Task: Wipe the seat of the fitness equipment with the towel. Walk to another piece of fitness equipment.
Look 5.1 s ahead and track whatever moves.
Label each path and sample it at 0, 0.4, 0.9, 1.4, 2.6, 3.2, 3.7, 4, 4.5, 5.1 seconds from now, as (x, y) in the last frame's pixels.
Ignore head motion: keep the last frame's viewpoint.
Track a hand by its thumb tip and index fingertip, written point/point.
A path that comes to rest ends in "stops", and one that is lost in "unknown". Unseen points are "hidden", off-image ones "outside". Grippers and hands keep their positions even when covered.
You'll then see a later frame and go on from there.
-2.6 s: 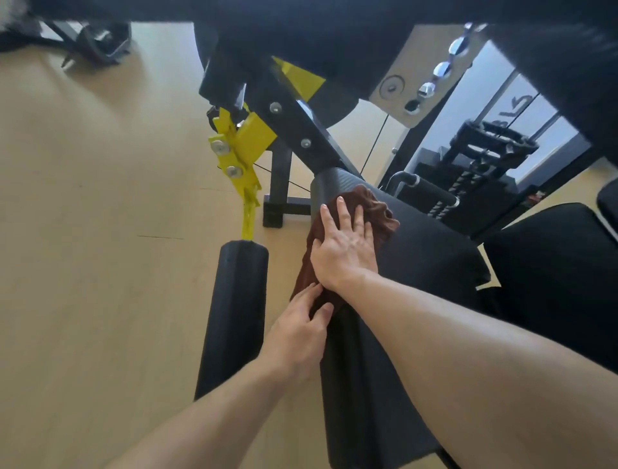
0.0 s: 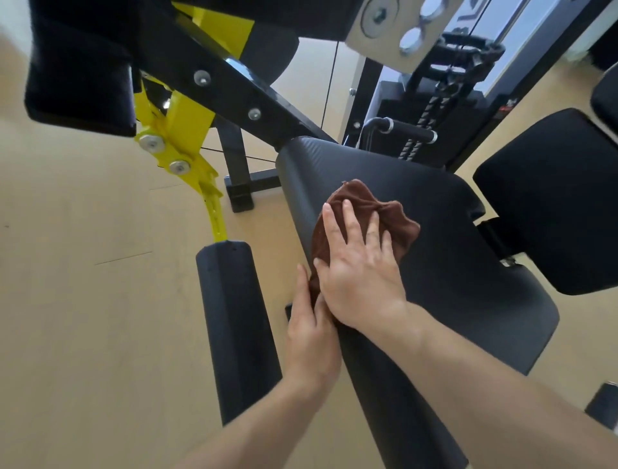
brown towel: (359, 230) (309, 168) (311, 189) (390, 341) hidden hidden hidden hidden hidden hidden
left hand: (319, 309)/(296, 284) (289, 213)/(271, 207) (299, 253)/(301, 234) (366, 433)/(355, 374) unknown
right hand: (317, 247)/(330, 198) (289, 171)/(290, 131) (295, 195)/(289, 155) (369, 378)/(358, 331) unknown

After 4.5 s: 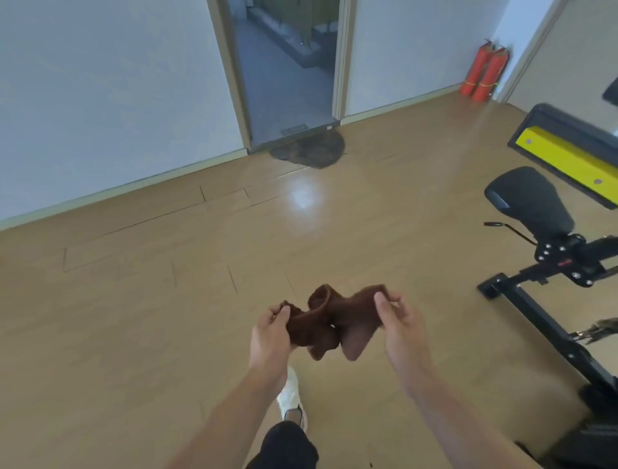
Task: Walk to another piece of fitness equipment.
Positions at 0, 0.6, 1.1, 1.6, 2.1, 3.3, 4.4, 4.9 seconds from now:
brown towel: (336, 319) (421, 128) (437, 95) (442, 82) (486, 72) (548, 86) (556, 69) (565, 71)
left hand: (285, 312)/(294, 316) (347, 202)/(348, 200) (382, 120)/(384, 134) (444, 78)/(448, 78) (488, 69)/(494, 76) (544, 102)/(542, 102) (573, 76)/(577, 75) (575, 73)/(580, 72)
right hand: (379, 295)/(374, 305) (450, 34)/(445, 32) (502, 36)/(495, 37) (455, 73)/(452, 72) (481, 64)/(489, 63) (582, 56)/(579, 66) (570, 64)/(574, 57) (578, 71)/(584, 67)

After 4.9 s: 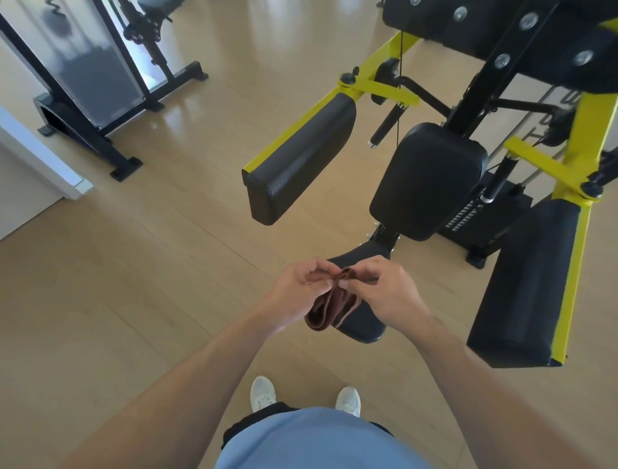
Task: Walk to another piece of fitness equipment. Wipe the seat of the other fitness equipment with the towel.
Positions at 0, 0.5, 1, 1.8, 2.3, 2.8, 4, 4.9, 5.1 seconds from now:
brown towel: (332, 302) (330, 316) (323, 290) (357, 251) (338, 293) (336, 291) (362, 246) (312, 259) (337, 249)
left hand: (331, 282)/(340, 276) (291, 308)/(304, 303) (314, 293)/(309, 285) (336, 263)/(339, 257) (323, 299)/(325, 295) (313, 289)/(311, 276) (304, 259)/(303, 260) (304, 269)/(304, 266) (305, 268)/(301, 266)
right hand: (339, 280)/(340, 273) (347, 293)/(356, 299) (359, 270)/(351, 278) (389, 272)/(386, 270) (360, 299)/(358, 298) (316, 298)/(333, 281) (355, 244)/(361, 239) (309, 255)/(319, 259) (329, 249)/(335, 245)

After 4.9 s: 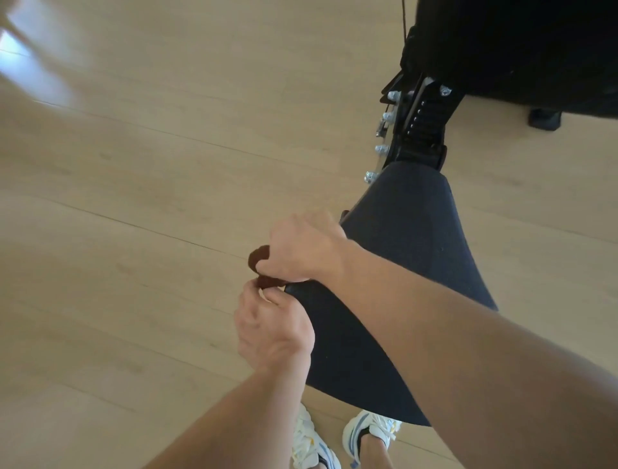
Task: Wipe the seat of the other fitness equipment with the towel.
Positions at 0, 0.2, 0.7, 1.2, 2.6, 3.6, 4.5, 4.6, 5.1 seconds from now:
brown towel: (270, 263) (322, 219) (341, 286) (425, 249) (420, 275) (457, 327) (422, 252) (411, 224) (302, 249)
left hand: (263, 291)/(263, 277) (263, 290)/(257, 277) (263, 288)/(269, 282) (264, 289)/(272, 285) (263, 292)/(276, 292) (264, 289)/(280, 298) (265, 292)/(290, 303) (265, 293)/(289, 306) (265, 287)/(236, 268)
right hand: (262, 255)/(289, 256) (303, 230)/(314, 209) (342, 256)/(357, 233) (489, 173)/(505, 172) (381, 253)/(428, 215) (431, 335)/(441, 286) (416, 223)/(445, 204) (404, 195)/(424, 177) (269, 248)/(287, 247)

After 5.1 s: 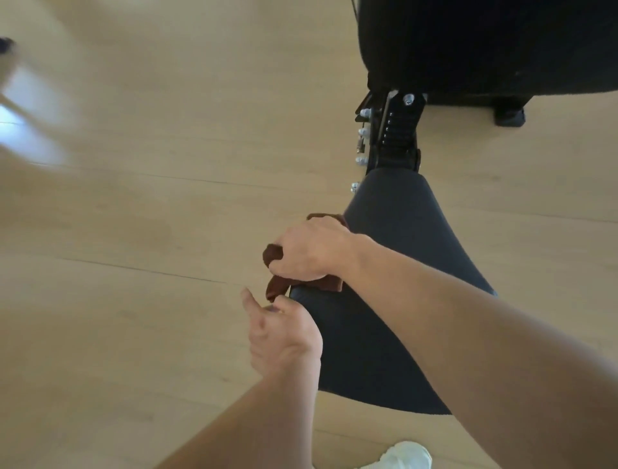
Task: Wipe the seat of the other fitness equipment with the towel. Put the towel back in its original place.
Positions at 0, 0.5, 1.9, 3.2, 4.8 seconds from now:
brown towel: (301, 259) (381, 194) (374, 293) (458, 296) hidden
left hand: (270, 300)/(241, 287) (270, 299)/(254, 288) (268, 440)/(247, 430) (297, 310)/(288, 293) outside
right hand: (270, 262)/(287, 261) (379, 189)/(378, 159) (338, 269)/(338, 243) (497, 259)/(491, 275) outside

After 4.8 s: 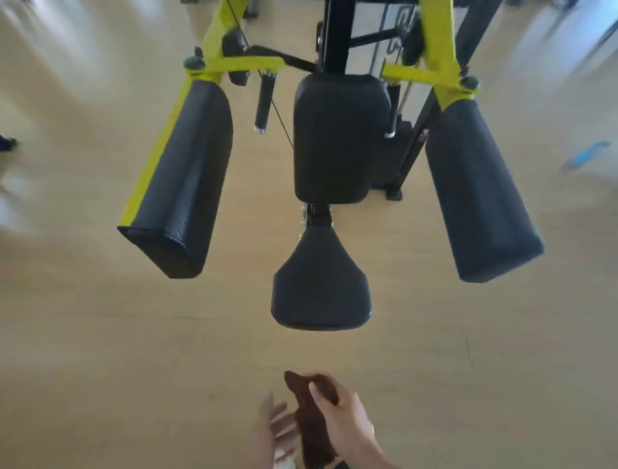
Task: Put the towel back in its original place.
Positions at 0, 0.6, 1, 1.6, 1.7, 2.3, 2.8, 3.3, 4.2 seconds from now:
brown towel: (312, 414) (461, 424) (600, 417) outside outside outside outside outside outside
left hand: (274, 393)/(293, 411) (454, 391)/(454, 390) (561, 370)/(567, 359) outside outside outside outside outside outside
right hand: (309, 391)/(302, 381) (489, 400)/(471, 387) (613, 419)/outside outside outside outside outside outside outside

